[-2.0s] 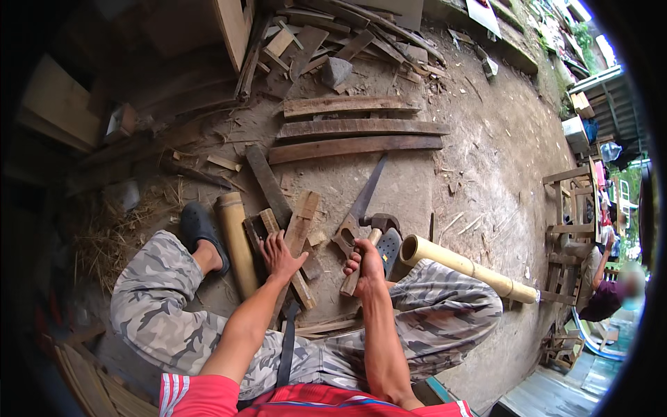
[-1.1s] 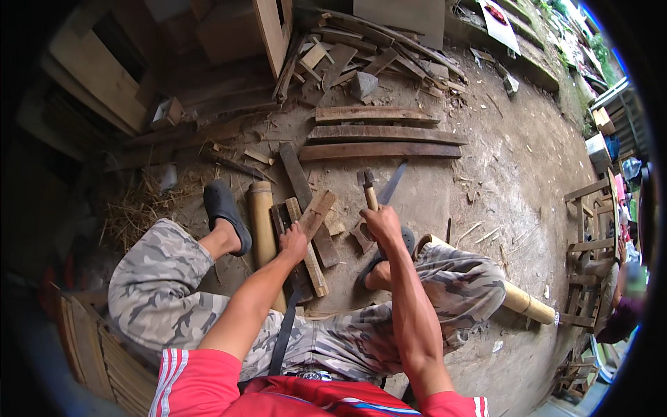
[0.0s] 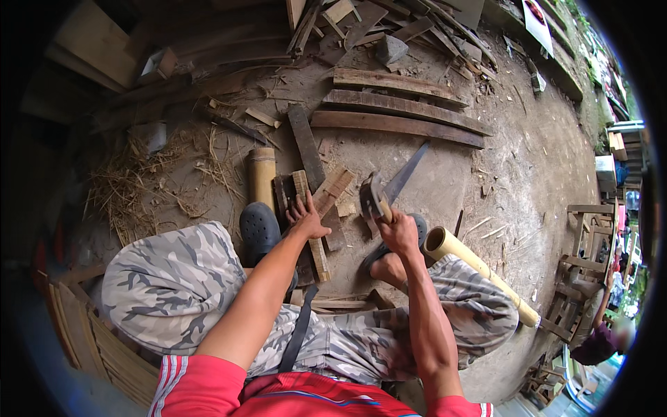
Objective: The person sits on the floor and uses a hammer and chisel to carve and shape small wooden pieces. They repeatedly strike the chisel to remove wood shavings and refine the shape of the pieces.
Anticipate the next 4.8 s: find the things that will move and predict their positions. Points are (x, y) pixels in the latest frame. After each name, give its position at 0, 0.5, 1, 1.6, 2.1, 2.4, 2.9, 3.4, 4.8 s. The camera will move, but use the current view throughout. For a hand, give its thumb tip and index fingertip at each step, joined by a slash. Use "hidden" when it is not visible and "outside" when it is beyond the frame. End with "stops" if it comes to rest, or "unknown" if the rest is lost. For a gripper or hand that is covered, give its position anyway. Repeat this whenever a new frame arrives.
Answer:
claw hammer with wooden handle: (384, 210) (360, 217) (362, 213) (359, 192) (358, 211) (347, 217) (359, 185) (369, 186) (358, 207)
left hand: (330, 232)/(304, 190) (325, 242)/(304, 199) (324, 246)/(303, 202) (321, 240)/(298, 198) (322, 244)/(298, 201) (322, 240)/(299, 198) (322, 242)/(298, 199) (328, 238)/(305, 197) (330, 239)/(306, 199)
right hand: (376, 219)/(383, 217) (372, 214)/(376, 211) (374, 206)/(376, 203) (375, 194)/(378, 192) (373, 202)/(376, 199) (362, 208)/(366, 209) (369, 192)/(373, 188) (358, 194)/(363, 196) (368, 204)/(373, 201)

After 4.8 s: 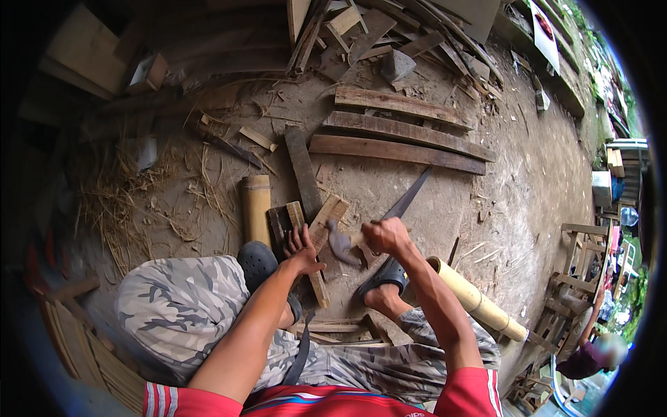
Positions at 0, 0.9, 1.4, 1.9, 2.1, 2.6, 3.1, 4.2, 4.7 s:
claw hammer with wooden handle: (355, 240) (367, 225) (360, 224) (356, 208) (377, 211) (369, 224) (356, 215) (354, 222) (367, 240)
right hand: (365, 236)/(371, 233) (355, 231)/(361, 232) (351, 228)/(356, 229) (349, 217)/(356, 223) (360, 221)/(362, 223) (354, 231)/(364, 216) (349, 225)/(356, 227) (347, 231)/(354, 235) (374, 242)/(382, 235)

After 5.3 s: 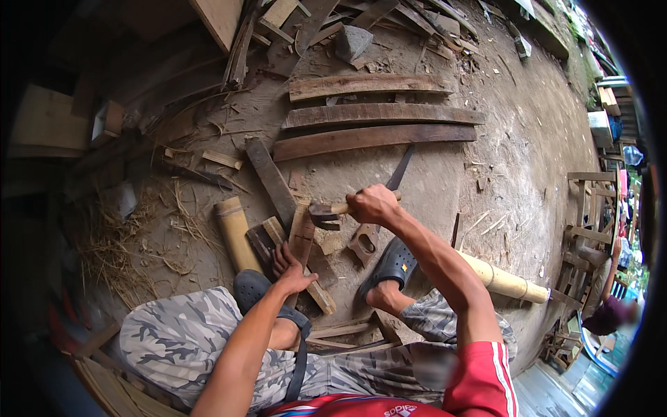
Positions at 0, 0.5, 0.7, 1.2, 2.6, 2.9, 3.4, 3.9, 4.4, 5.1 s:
claw hammer with wooden handle: (338, 208) (331, 230) (336, 214) (337, 220) (341, 229) (354, 208) (358, 223) (340, 209) (341, 201) (344, 213)
notched wooden plank: (300, 243) (298, 247) (303, 241) (311, 233) (310, 235) (313, 235) (312, 235) (304, 235) (299, 238) (305, 238)
right hand: (354, 209)/(358, 206) (339, 220)/(345, 214) (347, 213)/(353, 210) (336, 234)/(343, 234) (333, 235)/(337, 229) (342, 221)/(344, 216) (344, 227)/(346, 226) (346, 220)/(350, 218) (341, 213)/(344, 209) (347, 222)/(351, 220)

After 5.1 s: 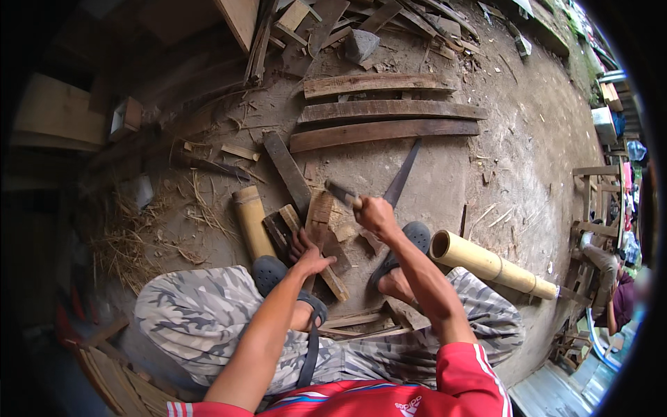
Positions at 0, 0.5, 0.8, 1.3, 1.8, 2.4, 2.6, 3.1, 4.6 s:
claw hammer with wooden handle: (353, 201) (358, 191) (354, 206) (354, 191) (366, 201) (364, 177) (396, 150) (419, 241) (436, 241)
notched wooden plank: (316, 230) (313, 230) (313, 229) (312, 231) (307, 235) (305, 233) (300, 232) (305, 255) (305, 255)
short bamboo tube: (256, 236) (256, 236) (256, 236) (256, 236) (256, 236) (256, 236) (256, 236) (261, 255) (246, 218)
left hand: (337, 260)/(298, 232) (332, 261)/(295, 231) (335, 261)/(296, 231) (333, 261)/(295, 232) (331, 260)/(291, 231) (328, 258)/(293, 228) (325, 248)/(287, 220) (273, 258)/(242, 252) (247, 225)/(234, 218)
right hand: (357, 209)/(361, 207) (356, 202)/(357, 202) (358, 213)/(360, 211) (356, 204)/(355, 199) (352, 207)/(355, 204) (374, 191)/(373, 190) (416, 166)/(421, 167) (441, 256)/(449, 251) (456, 254)/(464, 250)

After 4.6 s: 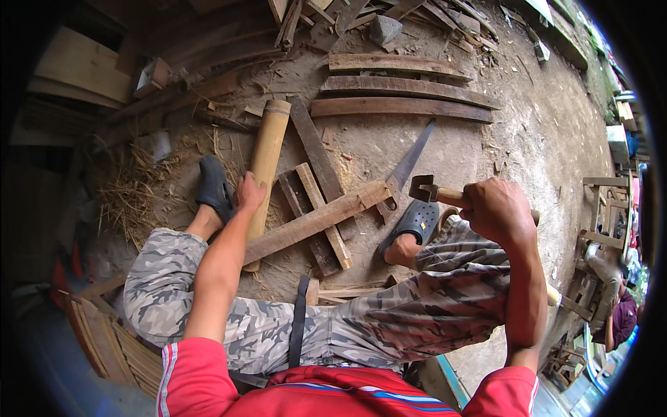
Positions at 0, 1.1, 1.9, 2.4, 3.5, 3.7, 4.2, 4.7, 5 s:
claw hammer with wooden handle: (449, 196) (453, 207) (449, 193) (384, 202) (372, 225) (371, 193) (385, 207) (374, 186) (385, 197)
notched wooden plank: (316, 221) (325, 215) (332, 195) (341, 203) (333, 208) stops
left hand: (263, 183)/(251, 176) (332, 230)/(313, 202) (345, 212)/(316, 182) (341, 221)/(322, 187) (337, 228)/(317, 192) (338, 223)/(316, 189) stops
right hand: (468, 211)/(476, 209) (473, 222)/(479, 220) (462, 211)/(472, 208) (376, 210)/(383, 207) (364, 215)/(375, 211) (371, 199)/(380, 196) (372, 200)/(381, 199) (379, 192)/(383, 190) (372, 192)/(380, 189)

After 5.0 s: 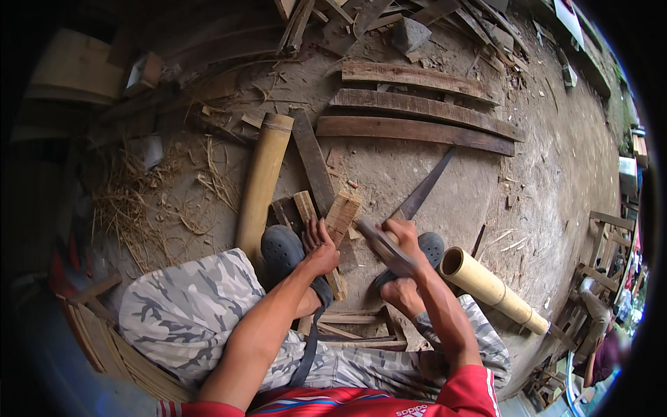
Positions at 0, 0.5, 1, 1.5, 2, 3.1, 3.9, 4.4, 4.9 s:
claw hammer with wooden handle: (389, 243) (382, 214) (387, 207) (388, 219) (395, 218) (469, 259) (443, 265) (453, 270) (452, 269)
notched wooden plank: (335, 228) (338, 227) (335, 225) (334, 228) (334, 223) (330, 217) (289, 213) (287, 230) (320, 235)
left hand: (338, 249)/(317, 218) (342, 250)/(319, 218) (339, 248)/(318, 218) (340, 246)/(317, 215) (341, 243)/(319, 214) (342, 240)/(317, 205) (285, 215)/(276, 205) (292, 251)/(271, 231) (321, 253)/(309, 224)
right hand: (376, 237)/(385, 234) (384, 225)/(389, 223) (387, 221)/(391, 216) (378, 229)/(381, 225) (377, 222)/(382, 219) (485, 282)/(488, 280) (469, 283)/(467, 274) (466, 291)/(475, 281) (463, 294)/(474, 283)

